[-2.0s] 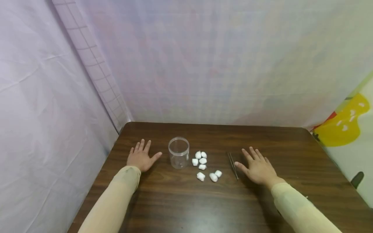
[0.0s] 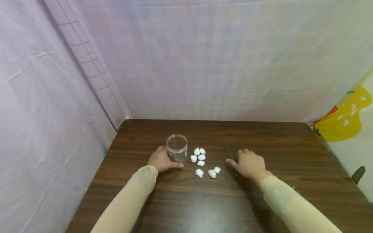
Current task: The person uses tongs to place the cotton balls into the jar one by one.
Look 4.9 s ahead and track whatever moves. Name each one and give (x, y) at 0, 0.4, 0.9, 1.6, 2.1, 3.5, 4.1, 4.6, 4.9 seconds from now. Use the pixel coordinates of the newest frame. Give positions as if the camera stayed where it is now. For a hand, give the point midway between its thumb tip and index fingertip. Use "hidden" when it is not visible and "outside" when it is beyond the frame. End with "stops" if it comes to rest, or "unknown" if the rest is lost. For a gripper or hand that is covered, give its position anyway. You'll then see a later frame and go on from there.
metal tweezers: (231, 161) (231, 159) (231, 159) (234, 156) (236, 154) (228, 162) stops

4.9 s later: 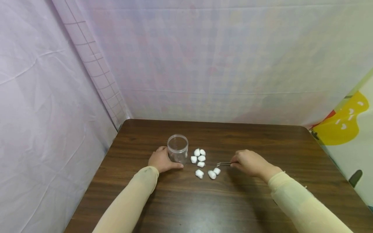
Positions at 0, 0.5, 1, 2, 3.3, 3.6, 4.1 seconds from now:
metal tweezers: (230, 163) (230, 166) (229, 167) (228, 169) (229, 160) (226, 154) (212, 138)
white cotton ball: (217, 171) (217, 171) (217, 171) (217, 171) (218, 162) (214, 156) (201, 140)
right hand: (235, 164) (236, 167) (236, 168) (236, 170) (238, 161) (234, 155) (223, 140)

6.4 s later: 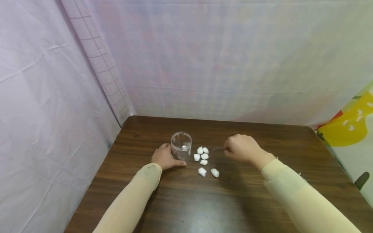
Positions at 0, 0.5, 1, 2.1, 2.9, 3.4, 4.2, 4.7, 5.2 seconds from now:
metal tweezers: (224, 149) (231, 166) (231, 169) (228, 171) (227, 171) (228, 169) (228, 171) (228, 172) (228, 169)
right hand: (231, 151) (241, 167) (239, 170) (235, 172) (237, 172) (238, 170) (234, 172) (235, 173) (238, 170)

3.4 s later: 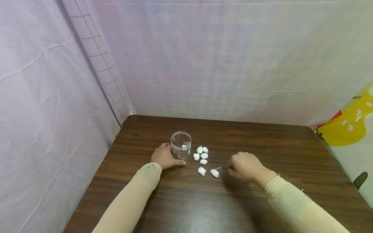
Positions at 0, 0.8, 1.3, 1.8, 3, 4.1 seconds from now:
metal tweezers: (227, 168) (227, 170) (227, 172) (227, 169) (218, 142) (196, 134)
white cotton ball: (215, 173) (215, 173) (215, 174) (216, 172) (206, 145) (184, 136)
right hand: (238, 169) (233, 172) (235, 173) (238, 170) (229, 144) (208, 136)

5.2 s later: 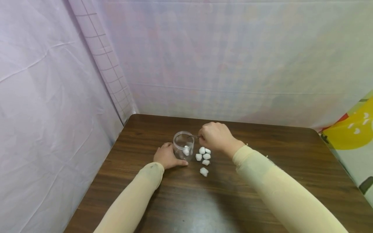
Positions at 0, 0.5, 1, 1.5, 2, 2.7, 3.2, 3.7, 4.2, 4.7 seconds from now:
metal tweezers: (199, 137) (209, 137) (224, 154) (224, 162) (221, 167) (216, 170) stops
right hand: (210, 138) (221, 140) (233, 156) (234, 164) (231, 168) (227, 170) stops

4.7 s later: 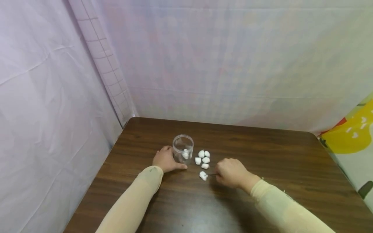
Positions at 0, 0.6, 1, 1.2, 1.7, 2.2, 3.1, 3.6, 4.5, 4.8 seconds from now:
metal tweezers: (215, 174) (216, 173) (218, 170) (220, 167) (221, 157) (218, 149) (207, 138) (201, 137) (197, 140) (198, 140)
white cotton ball: (203, 175) (205, 174) (206, 171) (208, 169) (210, 159) (206, 150) (195, 139) (189, 139) (186, 142) (186, 142)
right hand: (226, 175) (226, 173) (229, 171) (230, 168) (232, 159) (229, 151) (220, 140) (214, 139) (210, 142) (210, 142)

